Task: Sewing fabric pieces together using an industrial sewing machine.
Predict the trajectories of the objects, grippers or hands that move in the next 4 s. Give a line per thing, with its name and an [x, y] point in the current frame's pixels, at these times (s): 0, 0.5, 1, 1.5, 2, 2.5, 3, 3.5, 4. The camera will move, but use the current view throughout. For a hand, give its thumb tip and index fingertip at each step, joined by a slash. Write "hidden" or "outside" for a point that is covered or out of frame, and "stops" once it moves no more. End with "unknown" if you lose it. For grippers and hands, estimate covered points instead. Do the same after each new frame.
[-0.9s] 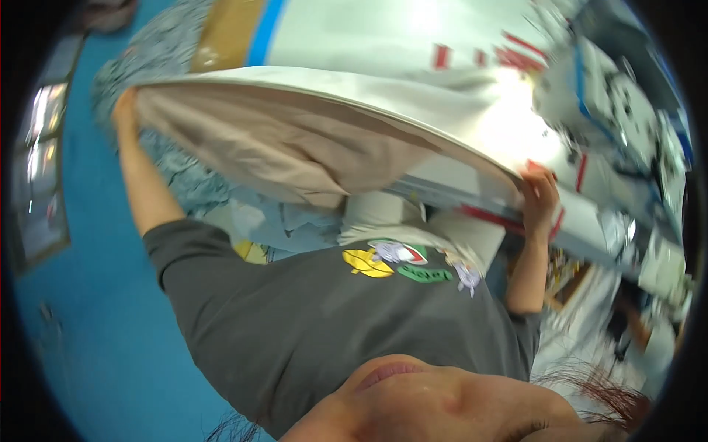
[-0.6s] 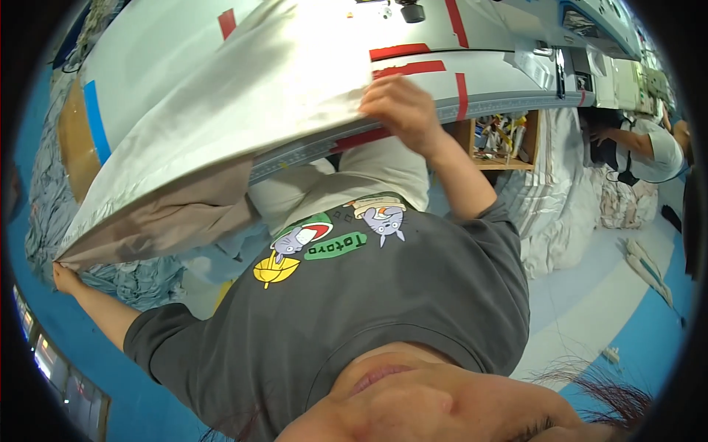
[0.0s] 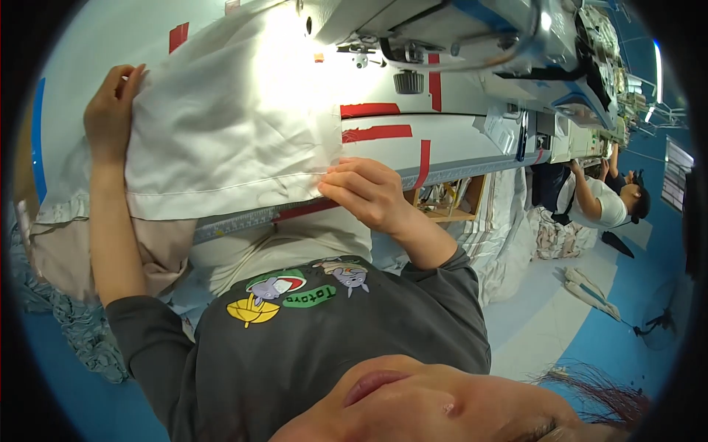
white and beige fabric piece: [210, 149] [202, 104] [185, 70] [173, 64] [165, 58] [171, 60] [175, 58] [182, 57] [173, 59]
left hand: [139, 72]/[133, 68] [132, 26]/[127, 24] outside [287, 157]/[308, 86] [286, 140]/[303, 73] [281, 151]/[303, 84] [277, 145]/[309, 78] [311, 215]/[338, 141] [271, 79]/[297, 69]
right hand: [335, 190]/[327, 185] [335, 150]/[323, 141] [326, 109]/[313, 101] [333, 115]/[319, 100] [357, 67]/[352, 52] [390, 76]/[393, 62] [474, 72]/[479, 73] [330, 190]/[323, 175] [384, 71]/[381, 54]

